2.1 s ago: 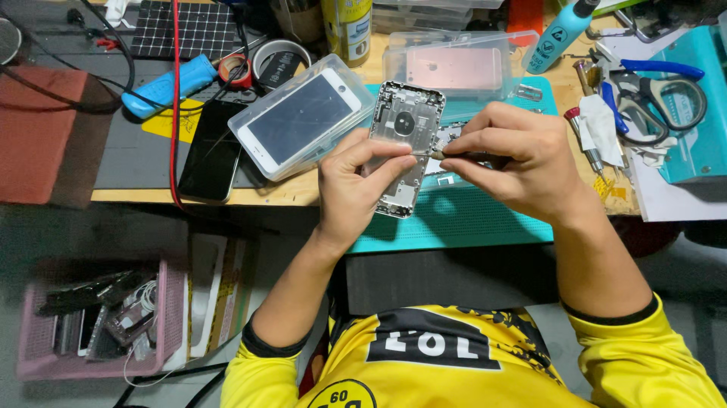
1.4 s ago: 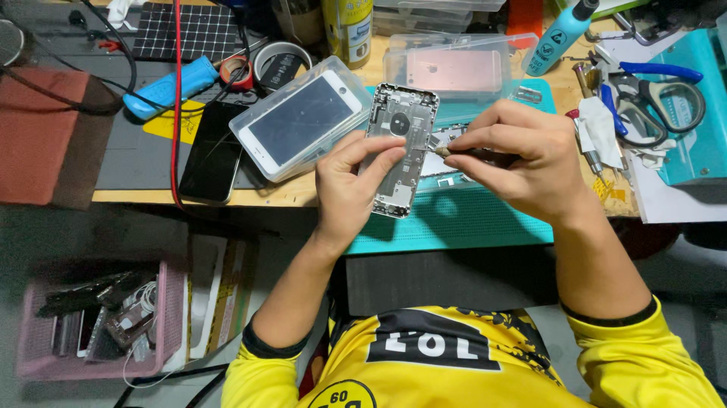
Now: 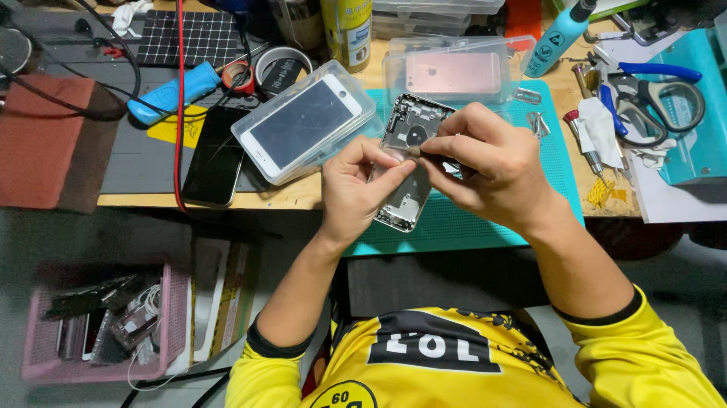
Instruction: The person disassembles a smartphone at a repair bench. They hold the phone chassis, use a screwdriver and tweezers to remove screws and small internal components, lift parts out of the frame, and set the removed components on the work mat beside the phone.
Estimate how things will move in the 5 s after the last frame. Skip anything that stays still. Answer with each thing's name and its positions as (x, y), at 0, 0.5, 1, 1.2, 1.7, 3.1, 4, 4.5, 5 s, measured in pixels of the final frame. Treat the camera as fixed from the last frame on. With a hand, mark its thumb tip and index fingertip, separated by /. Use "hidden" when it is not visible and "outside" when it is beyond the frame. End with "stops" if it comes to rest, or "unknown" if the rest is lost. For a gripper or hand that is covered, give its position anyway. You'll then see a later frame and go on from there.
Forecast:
silver phone chassis: (410, 162) (410, 163) (412, 155) (414, 150) (418, 152) (421, 148) (417, 147) (416, 145) (417, 154)
gold precision screwdriver: (443, 156) (443, 156) (444, 152) (447, 147) (454, 150) (455, 143) (454, 141) (456, 142) (452, 153)
left hand: (408, 169)/(394, 165) (410, 169)/(394, 167) (407, 162)/(395, 158) (410, 156)/(398, 154) (417, 157)/(402, 158) (418, 149)/(406, 149) (413, 148)/(400, 147) (414, 150)/(401, 148) (416, 164)/(402, 166)
right hand: (427, 164)/(429, 146) (427, 162)/(429, 144) (422, 159)/(422, 138) (425, 154)/(421, 133) (435, 158)/(431, 138) (431, 149)/(433, 128) (421, 145)/(427, 124) (426, 146)/(430, 127) (428, 159)/(434, 142)

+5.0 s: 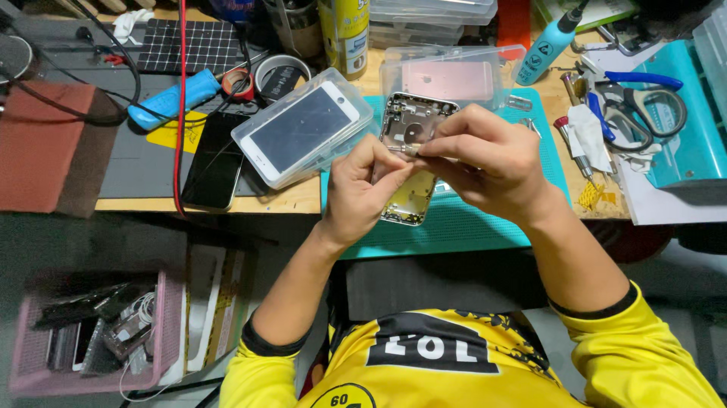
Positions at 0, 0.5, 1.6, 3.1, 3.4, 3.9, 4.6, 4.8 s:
silver phone chassis: (412, 159) (410, 157) (363, 123) (395, 134) (394, 135) (385, 138) (364, 121) (363, 122)
gold precision screwdriver: (446, 156) (448, 152) (456, 120) (448, 111) (454, 109) (479, 93) (448, 119) (450, 118)
left hand: (411, 168)/(397, 171) (408, 169)/(394, 167) (370, 124)/(357, 126) (396, 139)/(391, 136) (397, 140)/(390, 135) (380, 139)/(377, 125) (355, 128)/(323, 80) (355, 130)/(322, 80)
right hand: (423, 162)/(429, 146) (426, 160)/(435, 144) (452, 136)/(449, 108) (441, 112)/(454, 100) (457, 104)/(467, 93) (495, 74)/(484, 78) (445, 115)/(452, 109) (451, 114)/(458, 108)

